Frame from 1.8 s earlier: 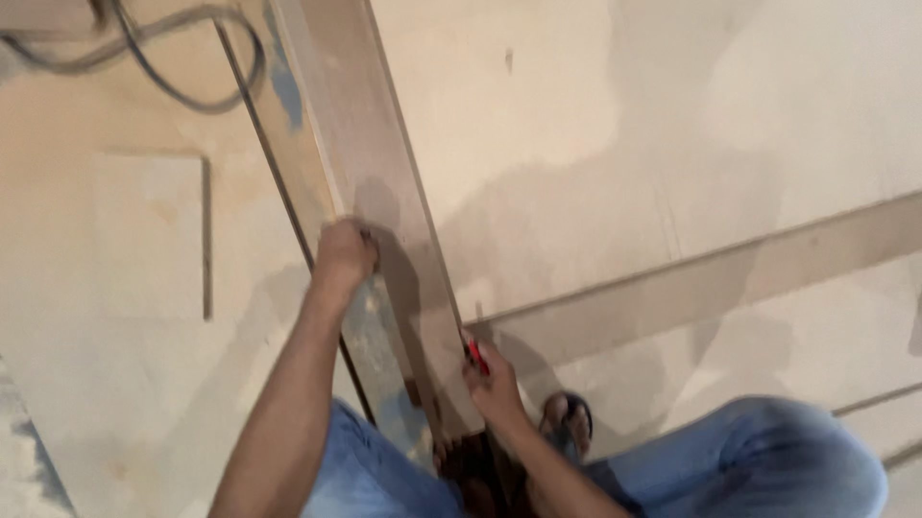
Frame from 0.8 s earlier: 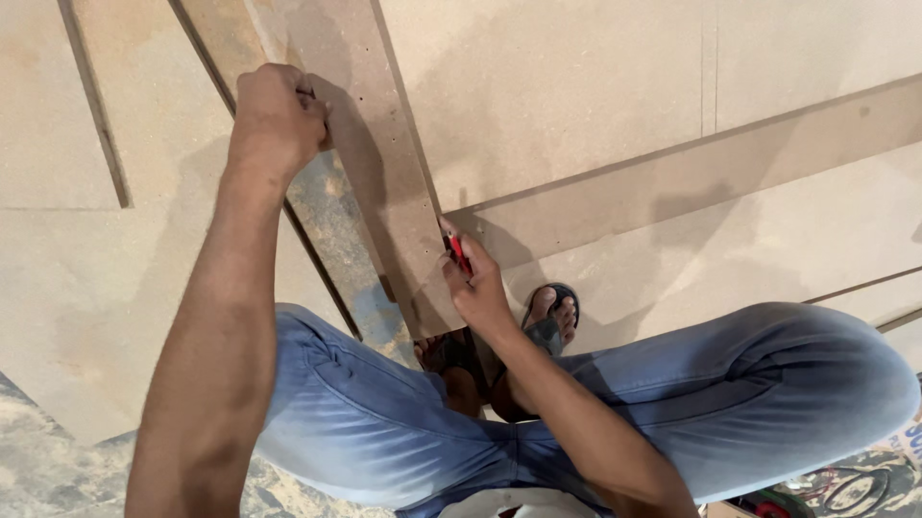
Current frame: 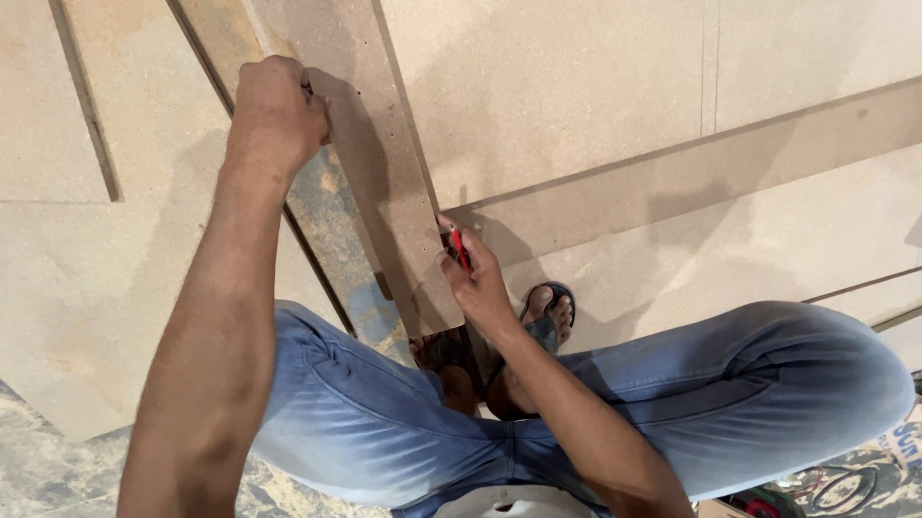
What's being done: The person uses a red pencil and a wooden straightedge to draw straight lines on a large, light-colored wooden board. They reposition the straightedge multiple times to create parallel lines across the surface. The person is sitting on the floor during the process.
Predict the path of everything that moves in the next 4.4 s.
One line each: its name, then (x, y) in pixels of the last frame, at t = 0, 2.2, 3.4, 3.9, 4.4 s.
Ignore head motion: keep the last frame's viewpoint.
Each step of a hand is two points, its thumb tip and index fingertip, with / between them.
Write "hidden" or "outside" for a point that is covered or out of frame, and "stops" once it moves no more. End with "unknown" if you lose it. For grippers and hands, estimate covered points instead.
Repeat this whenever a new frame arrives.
red pencil: (458, 246) outside (33, 269) outside outside
long wooden straightedge: (370, 144) outside outside outside outside
left hand: (324, 101)/(311, 105) (395, 32)/outside (386, 37)/outside outside outside
right hand: (442, 258)/(441, 217) outside (32, 339)/(46, 336) unknown

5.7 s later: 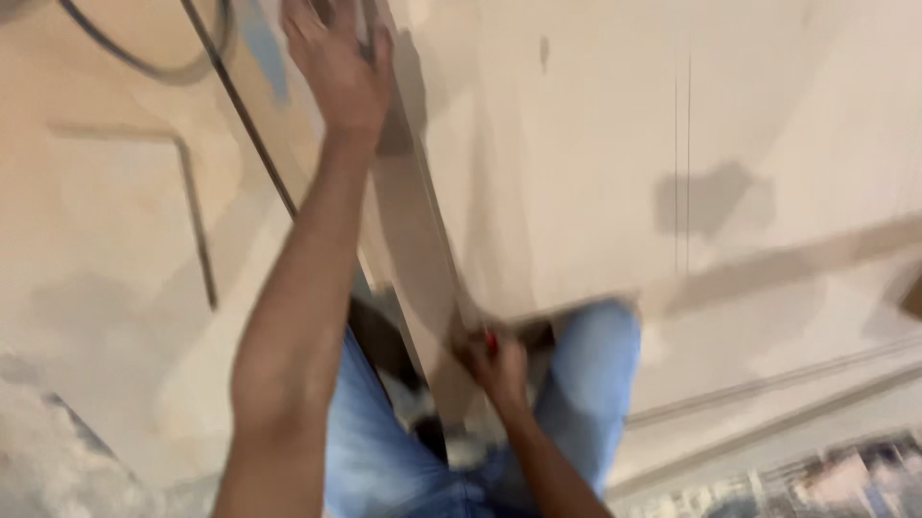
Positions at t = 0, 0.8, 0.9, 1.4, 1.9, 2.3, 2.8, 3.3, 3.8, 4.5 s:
red pencil: (491, 342) (492, 357) (492, 357) (492, 359) (493, 360) (492, 361) outside outside outside outside
long wooden straightedge: (403, 209) (339, 40) (340, 42) (343, 43) (345, 49) (350, 43) outside outside outside outside
left hand: (384, 32)/outside outside outside outside outside outside outside outside outside outside
right hand: (469, 339)/(477, 335) (464, 352)/(482, 350) (463, 353)/(482, 352) (468, 362)/(487, 360) (465, 361)/(486, 356) (472, 356)/(484, 347) outside outside outside outside

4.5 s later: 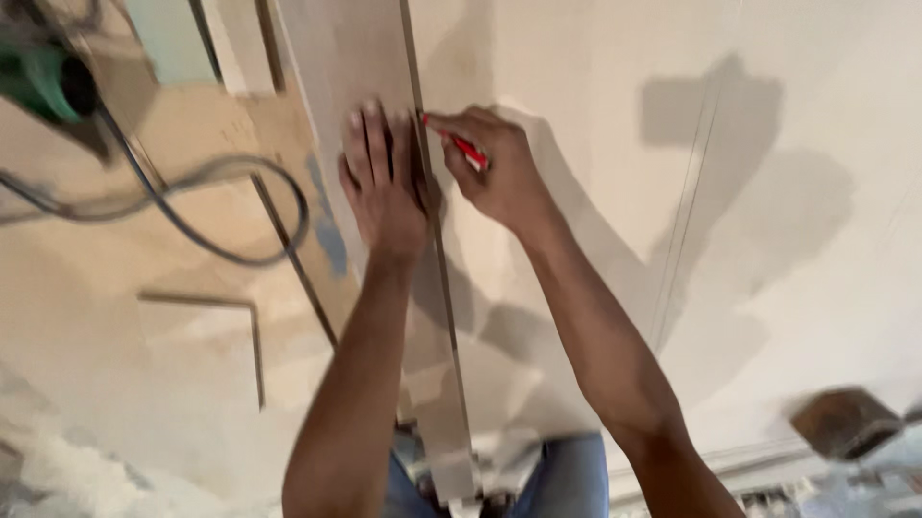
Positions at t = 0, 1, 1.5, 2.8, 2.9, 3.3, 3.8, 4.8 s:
red pencil: (458, 142) outside outside outside outside (487, 342) (521, 327) (483, 341)
long wooden straightedge: (386, 180) (360, 80) (362, 85) (368, 96) (370, 101) (394, 209) (419, 319) (436, 398)
left hand: (415, 169)/(398, 115) (413, 169)/(398, 114) (414, 175)/(400, 113) (413, 175)/(400, 114) (414, 177)/(401, 115) (403, 164)/(397, 102) (408, 197)/(402, 168) (438, 387)/(438, 323)
right hand: (453, 151)/(431, 125) outside outside outside outside (481, 342)/(469, 318) (517, 331)/(511, 310) (469, 347)/(465, 338)

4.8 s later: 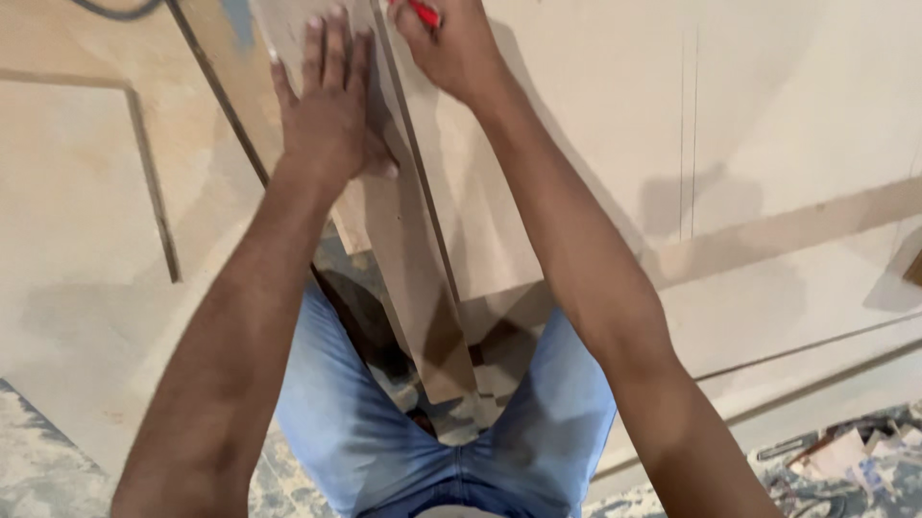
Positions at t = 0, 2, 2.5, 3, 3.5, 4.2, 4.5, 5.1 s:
red pencil: (421, 10) (452, 27) (501, 329) (492, 325) outside (524, 360) (534, 364) (550, 386)
long wooden straightedge: (386, 187) (392, 193) (397, 198) (392, 186) (366, 137) (404, 222) (401, 187) (181, 276)
left hand: (389, 175)/(362, 30) (390, 175)/(362, 34) (392, 175)/(364, 39) (386, 171)/(355, 26) (391, 172)/(358, 20) (386, 194)/(339, 150) (404, 307)/(416, 315) (222, 477)/(237, 466)
right hand: (402, 26)/(392, 5) (429, 59)/(421, 60) (495, 335)/(476, 303) (493, 325)/(474, 299) outside (516, 359)/(510, 334) (519, 364)/(508, 341) (532, 389)/(521, 356)

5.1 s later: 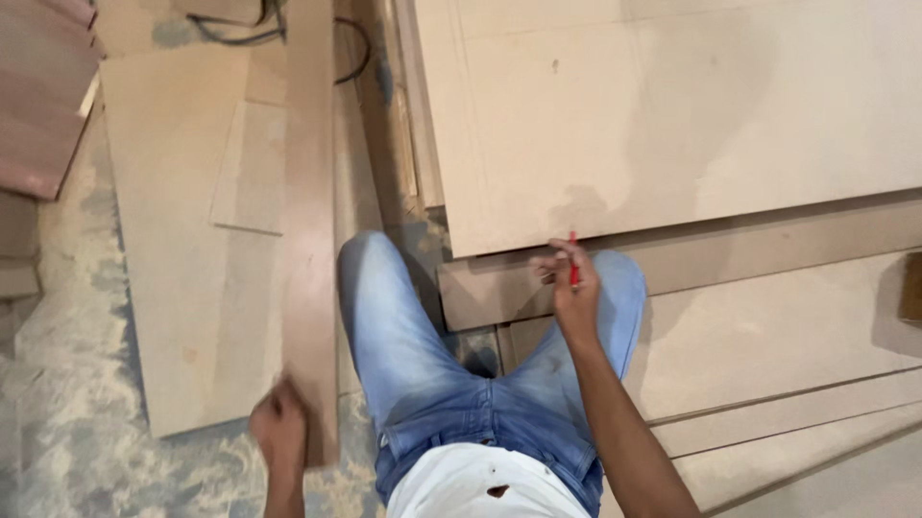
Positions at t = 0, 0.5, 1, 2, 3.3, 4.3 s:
red pencil: (573, 260) (555, 274) (606, 297) outside hidden outside
long wooden straightedge: (310, 216) (302, 205) (313, 143) (313, 143) (313, 143) hidden
left hand: (280, 376)/(285, 392) (292, 408)/(291, 424) (406, 271)/(416, 295) unknown
right hand: (560, 254)/(552, 241) (542, 271)/(544, 249) (591, 287)/(588, 264) outside unknown

